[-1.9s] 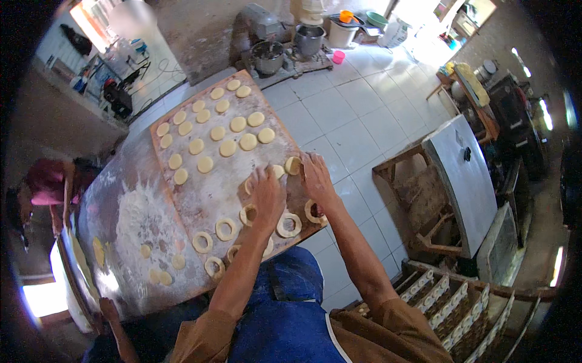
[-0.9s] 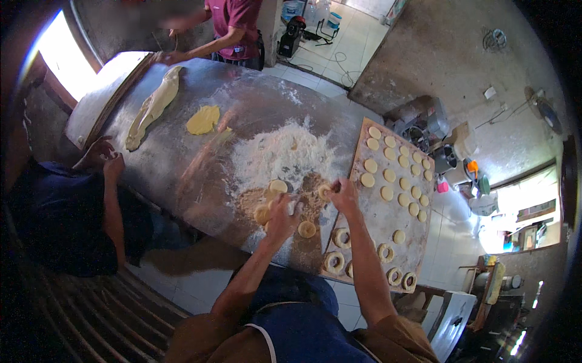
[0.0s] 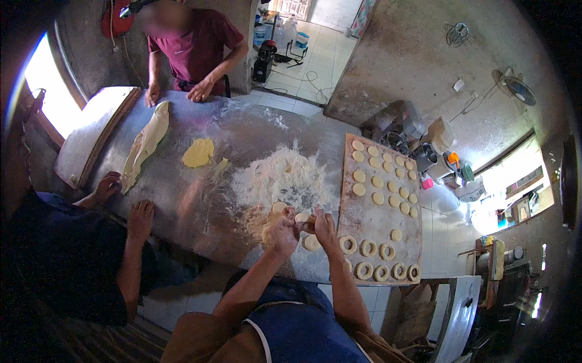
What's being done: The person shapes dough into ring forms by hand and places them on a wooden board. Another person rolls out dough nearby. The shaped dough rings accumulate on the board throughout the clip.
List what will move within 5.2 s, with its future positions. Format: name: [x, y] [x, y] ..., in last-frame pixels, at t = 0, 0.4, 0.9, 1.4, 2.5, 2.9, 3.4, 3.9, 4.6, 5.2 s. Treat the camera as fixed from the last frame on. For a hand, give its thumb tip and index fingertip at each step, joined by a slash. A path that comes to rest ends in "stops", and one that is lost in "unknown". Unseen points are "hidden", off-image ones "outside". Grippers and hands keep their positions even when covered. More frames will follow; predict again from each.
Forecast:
round dough piece: [303, 219] [318, 224] [337, 234] [381, 254] [403, 255] stops
round dough piece: [397, 235] [397, 235] [397, 235] [397, 235] [397, 235] [369, 230] [290, 184] [291, 209] [310, 207] [352, 222]
left hand: [293, 223]/[293, 212] [304, 207]/[307, 215] [328, 218]/[333, 221] [377, 240]/[375, 241] [389, 269]/[391, 258] [317, 262]/[317, 256] [287, 219]/[284, 213] [290, 210]/[287, 205] [294, 197]/[298, 197] [334, 208]/[341, 214]
right hand: [318, 206]/[311, 218] [328, 212]/[313, 224] [339, 230]/[333, 230] [391, 250]/[381, 251] [404, 248]/[410, 242] [363, 232]/[365, 223] [291, 184]/[297, 176] [296, 212]/[302, 205] [324, 197]/[312, 208] [361, 215]/[349, 220]

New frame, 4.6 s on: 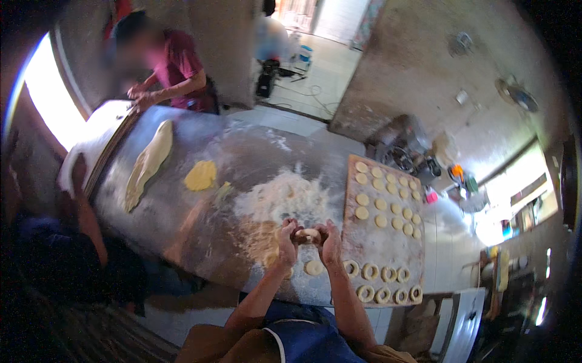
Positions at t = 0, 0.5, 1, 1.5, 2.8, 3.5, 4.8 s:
round dough piece: [308, 235] [348, 248] [380, 266] [406, 279] [418, 274] stops
round dough piece: [285, 271] [285, 271] [285, 271] [285, 271] [285, 271] [281, 269] [318, 262]
left hand: [292, 225]/[296, 225] [333, 233]/[339, 238] [367, 252]/[370, 255] [396, 268]/[396, 267] [411, 272]/[411, 262] [278, 273]/[271, 270] [309, 249]/[309, 247]
right hand: [322, 224]/[311, 234] [360, 241]/[348, 246] [387, 261]/[378, 269] [411, 273]/[399, 279] [415, 285]/[422, 275] [383, 282]/[390, 272] [328, 247]/[315, 264]

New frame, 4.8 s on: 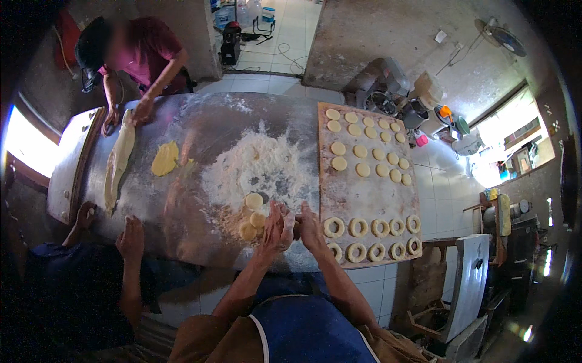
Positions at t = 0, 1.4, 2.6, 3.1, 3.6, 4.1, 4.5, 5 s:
round dough piece: [294, 230] [294, 230] [285, 221] [271, 220] [276, 221] [297, 222] [326, 226] [347, 228]
round dough piece: [295, 223] [349, 222] [336, 202] stops
left hand: [283, 210]/[282, 208] [333, 207]/[338, 216] [277, 228]/[275, 222] [266, 222]/[265, 217] [258, 216]/[258, 206] [283, 209]/[288, 215] [304, 212]/[314, 213] [333, 221]/[335, 216]
right hand: [302, 205]/[293, 226] [350, 214]/[342, 215] [291, 226]/[295, 219] [273, 226]/[281, 206] [291, 203]/[279, 215] [302, 211]/[299, 228] [340, 216]/[327, 226] [358, 225]/[350, 232]

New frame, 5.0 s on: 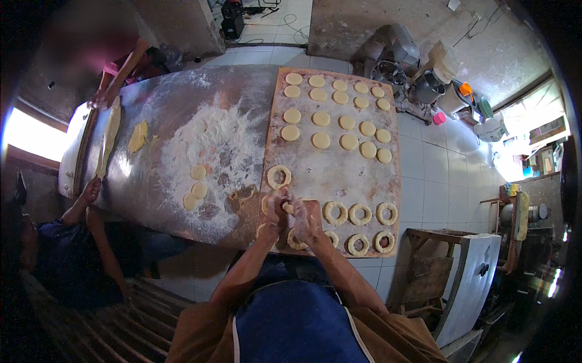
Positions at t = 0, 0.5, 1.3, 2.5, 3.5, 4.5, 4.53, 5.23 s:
round dough piece: [288, 208] [306, 208] [309, 180] stops
round dough piece: [198, 172] [198, 172] [198, 172] [204, 187] [236, 194] [317, 211] [318, 210] [345, 186]
left hand: [274, 198]/[282, 192] [296, 195]/[299, 191] [240, 189]/[233, 182] [196, 187]/[200, 181] [224, 177]/[231, 184] [304, 187]/[308, 194] [311, 187]/[313, 194] [331, 170]/[330, 176]
right hand: [292, 206]/[291, 212] [311, 200]/[303, 208] [320, 199]/[323, 182] [201, 192]/[206, 170] [236, 180]/[235, 192] [320, 201]/[314, 207] [321, 200]/[316, 208] [348, 187]/[348, 190]

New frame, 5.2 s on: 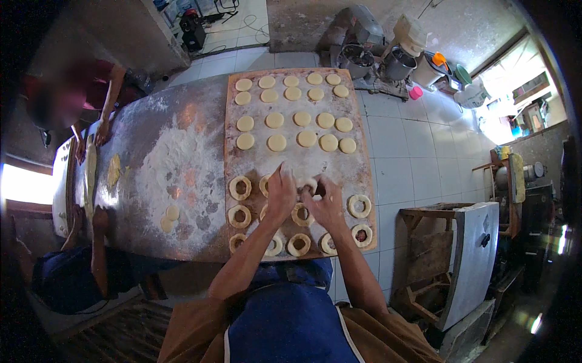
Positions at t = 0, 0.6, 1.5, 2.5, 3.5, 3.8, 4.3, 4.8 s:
round dough piece: [172, 212] [172, 212] [176, 204] [181, 208] [251, 210] [280, 208] [320, 199] [325, 178]
left hand: [291, 170]/[292, 176] [260, 189]/[251, 176] [178, 205]/[178, 200] [176, 196]/[180, 191] [245, 193]/[248, 192] [268, 186]/[274, 192] [306, 175]/[309, 188] [318, 173]/[315, 162]
right hand: [308, 186]/[309, 189] [307, 200]/[308, 183] [186, 210]/[187, 198] [195, 186]/[188, 199] [250, 207]/[253, 209] [283, 199]/[284, 209] [332, 193]/[319, 201] [336, 200]/[338, 182]

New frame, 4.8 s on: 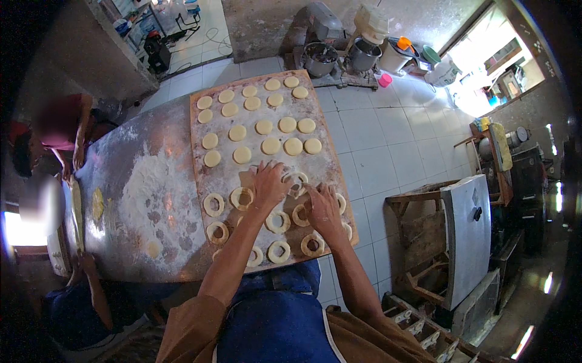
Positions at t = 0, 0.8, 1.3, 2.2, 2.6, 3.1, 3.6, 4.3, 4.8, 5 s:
round dough piece: [154, 248] [156, 250] [154, 245] [179, 231] [222, 224] [278, 203] [330, 173] [319, 176] stops
dough disc: [293, 146] [293, 146] [293, 146] [293, 146] [293, 146] [293, 146] [293, 146] [294, 145] [164, 241] [157, 246]
dough disc: [313, 146] [313, 146] [313, 146] [313, 146] [313, 146] [313, 146] [313, 146] [309, 145] [232, 198] [180, 223]
left hand: [288, 179]/[284, 168] [160, 252]/[152, 243] [156, 245]/[160, 239] [169, 220]/[180, 222] [213, 205]/[224, 203] [267, 190]/[268, 183] [310, 155]/[308, 157] [294, 145]/[284, 132] [167, 241]/[159, 230] [154, 247]/[143, 243]
right hand: [310, 203]/[309, 185] [218, 226]/[213, 212] [164, 246]/[161, 229] [183, 216]/[186, 230] [220, 209]/[223, 219] [288, 187]/[279, 203] [328, 180]/[329, 176] [314, 152]/[316, 138] [236, 200]/[235, 189] [187, 221]/[181, 212]

